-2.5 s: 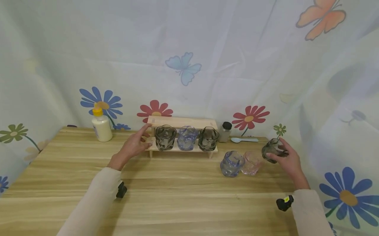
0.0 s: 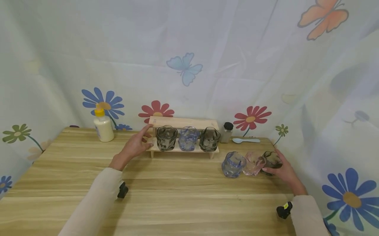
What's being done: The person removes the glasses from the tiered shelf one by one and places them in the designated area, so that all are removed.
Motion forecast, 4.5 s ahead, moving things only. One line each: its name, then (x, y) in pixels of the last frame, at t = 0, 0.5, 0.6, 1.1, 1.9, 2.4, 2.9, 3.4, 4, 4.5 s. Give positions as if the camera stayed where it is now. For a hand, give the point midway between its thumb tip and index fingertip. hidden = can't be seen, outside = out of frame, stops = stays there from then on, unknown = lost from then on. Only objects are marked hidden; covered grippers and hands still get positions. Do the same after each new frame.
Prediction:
right hand: (264, 157) (271, 152) (270, 148) (250, 139) (221, 134) (212, 134) (207, 133) (204, 133) (203, 134) (203, 136)

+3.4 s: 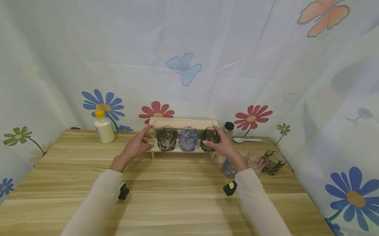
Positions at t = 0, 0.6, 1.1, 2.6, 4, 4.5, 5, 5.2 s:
smoky gray glass: (210, 140) (209, 140) (208, 140) (228, 159) (239, 183) (239, 184) (241, 188) (241, 188)
right hand: (205, 133) (204, 134) (203, 136) (221, 152) (232, 178) (233, 175) (228, 157) (218, 149)

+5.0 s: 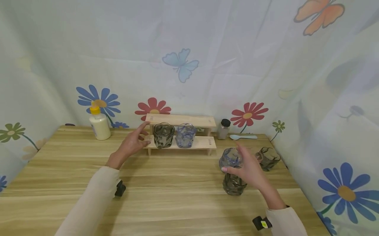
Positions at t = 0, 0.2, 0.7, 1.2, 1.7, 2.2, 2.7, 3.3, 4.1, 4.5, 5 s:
blue tinted glass: (185, 136) (185, 136) (185, 136) (185, 136) (185, 136) (185, 136) (185, 136) (189, 137) (201, 137) (212, 138) (225, 141)
right hand: (224, 153) (214, 145) (194, 136) (185, 132) (179, 131) (177, 131) (177, 131) (182, 132) (194, 132) (205, 132) (218, 136)

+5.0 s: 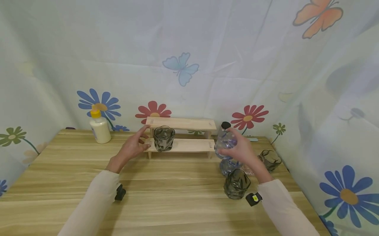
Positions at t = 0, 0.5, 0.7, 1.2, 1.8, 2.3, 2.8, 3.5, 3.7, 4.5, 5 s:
blue tinted glass: (226, 144) (238, 150) (242, 153) (253, 160) (263, 168) (261, 176) (259, 180) stops
right hand: (218, 139) (229, 145) (233, 147) (244, 153) (254, 162) (253, 171) (252, 176) (252, 175) (251, 175) (235, 154) (206, 145)

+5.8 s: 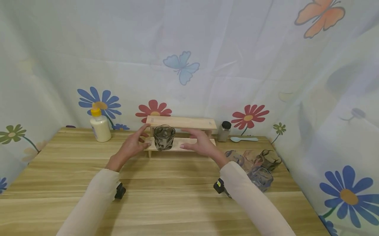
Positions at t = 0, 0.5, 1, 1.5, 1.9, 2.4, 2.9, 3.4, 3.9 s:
smoky gray glass: (164, 138) (164, 138) (164, 137) (164, 136) (163, 137) (163, 137) (165, 138) (174, 137) (184, 137)
right hand: (178, 137) (166, 135) (160, 134) (157, 134) (157, 133) (157, 133) (159, 134) (167, 132) (177, 132)

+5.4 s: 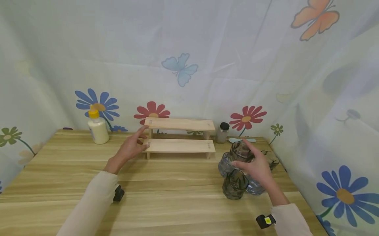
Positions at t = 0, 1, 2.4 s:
smoky gray glass: (242, 154) (285, 168) (278, 177)
right hand: (233, 149) (274, 161) (269, 174)

